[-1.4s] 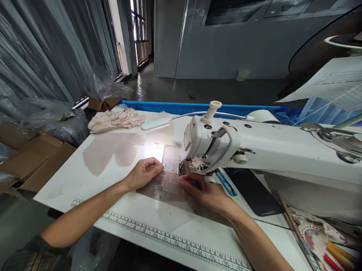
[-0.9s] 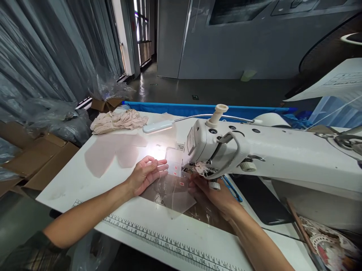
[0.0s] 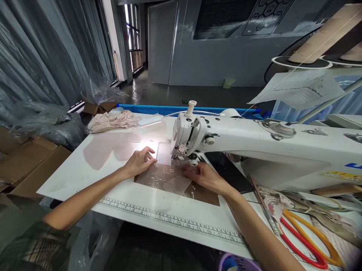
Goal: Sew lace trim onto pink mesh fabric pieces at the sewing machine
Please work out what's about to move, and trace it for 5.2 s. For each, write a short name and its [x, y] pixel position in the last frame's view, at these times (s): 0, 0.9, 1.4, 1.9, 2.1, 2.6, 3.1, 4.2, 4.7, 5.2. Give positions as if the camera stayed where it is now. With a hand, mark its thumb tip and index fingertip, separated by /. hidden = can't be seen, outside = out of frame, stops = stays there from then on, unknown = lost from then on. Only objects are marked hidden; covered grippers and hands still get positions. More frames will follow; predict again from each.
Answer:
sheer pink mesh piece: [169, 177] [171, 179] [164, 175] [160, 174] [162, 177] [163, 176] [164, 177] [165, 177] [164, 176] [167, 174]
left hand: [155, 159]/[154, 155] [165, 240]/[184, 213] [158, 153]/[160, 161] [152, 158]/[151, 148] [158, 185]/[160, 177] [159, 181]/[162, 183] [161, 192]/[161, 193] [160, 191]/[162, 194] [160, 190]/[161, 194] [166, 172]/[166, 170]

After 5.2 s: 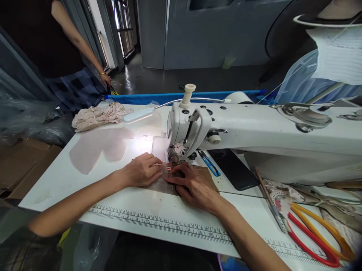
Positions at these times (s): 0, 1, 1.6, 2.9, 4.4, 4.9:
sheer pink mesh piece: [163, 173] [160, 169] [161, 168] [162, 163] [163, 166] [163, 169]
left hand: [161, 172]/[161, 169] [165, 168]/[165, 160] [167, 168]/[166, 159] [165, 157]/[160, 155] [163, 175]/[162, 176] [163, 175]/[162, 178]
right hand: [176, 182]/[163, 180] [176, 176]/[166, 169] [176, 177]/[166, 171] [177, 175]/[165, 166] [183, 164]/[175, 165] [178, 171]/[168, 164]

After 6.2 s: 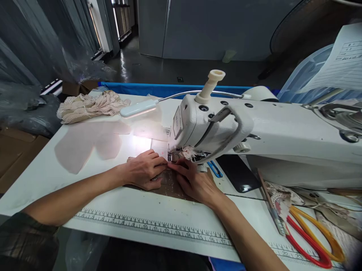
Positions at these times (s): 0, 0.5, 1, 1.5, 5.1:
sheer pink mesh piece: [164, 163] [164, 160] [163, 158] [161, 155] [148, 135]
left hand: [161, 178]/[166, 170] [163, 175]/[165, 164] [165, 172]/[165, 160] [162, 164]/[167, 152] [142, 125]/[146, 123]

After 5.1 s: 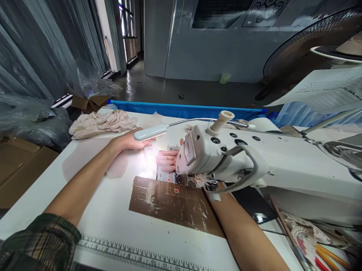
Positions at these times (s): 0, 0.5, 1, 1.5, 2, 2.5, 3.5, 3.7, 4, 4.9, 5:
sheer pink mesh piece: [154, 154] [160, 156] [163, 159] [162, 162] [166, 168] [165, 170] [165, 171] [165, 171] [165, 172] [163, 175] [163, 175]
blue thread snips: [230, 197] [230, 197] [230, 197] [219, 184] [214, 214] [183, 190] [177, 188] [175, 187] [175, 188] [182, 188] [182, 189]
left hand: [149, 144]/[152, 141] [169, 176]/[173, 158] [171, 177]/[173, 175] [166, 180]/[168, 169] [175, 187]/[174, 169] [172, 186]/[175, 164] [171, 186]/[174, 161] [167, 186]/[175, 162] [168, 186]/[175, 162] [165, 180]/[172, 159] [165, 181]/[172, 159]

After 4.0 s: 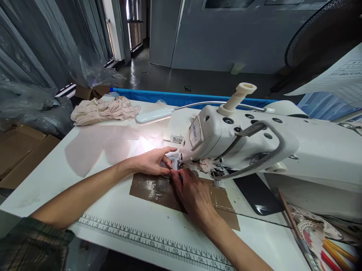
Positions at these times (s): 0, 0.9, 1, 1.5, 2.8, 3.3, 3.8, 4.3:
sheer pink mesh piece: [168, 160] [166, 162] [166, 163] [167, 163] [163, 157] [168, 132] [171, 134] [162, 106]
blue thread snips: [178, 175] [184, 174] [183, 174] [176, 172] [214, 187] [230, 191] hidden hidden
left hand: [170, 174]/[179, 151] [168, 168]/[176, 147] [168, 168]/[176, 148] [170, 170]/[175, 145] [161, 144]/[160, 145] [168, 130]/[171, 127] [172, 128]/[166, 129] [166, 115]/[166, 108]
right hand: [173, 170]/[176, 177] [177, 171]/[176, 173] [177, 171]/[176, 173] [174, 171]/[175, 175] [206, 183]/[205, 196] [221, 184]/[218, 180] unknown

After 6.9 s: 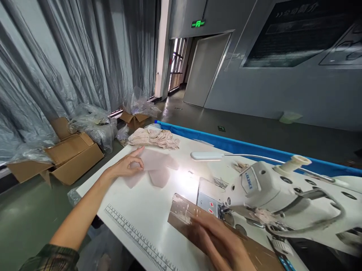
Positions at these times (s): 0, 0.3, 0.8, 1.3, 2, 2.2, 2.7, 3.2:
sheer pink mesh piece: [158, 171] [153, 182] [224, 269] [234, 268] [219, 237] [221, 242] [225, 253] [228, 251]
left hand: [143, 168]/[142, 170] [147, 191]/[149, 189] [161, 178]/[161, 171] [221, 270]/[210, 255] [210, 200]/[198, 200] [209, 196]/[195, 197] [207, 238]/[198, 224] [204, 251]/[208, 241]
right hand: [189, 218]/[182, 208] [159, 171]/[153, 178] [220, 267]/[201, 247] outside [246, 231]/[246, 240] [246, 229]/[246, 239] [253, 249]/[262, 269] [256, 266]/[256, 262]

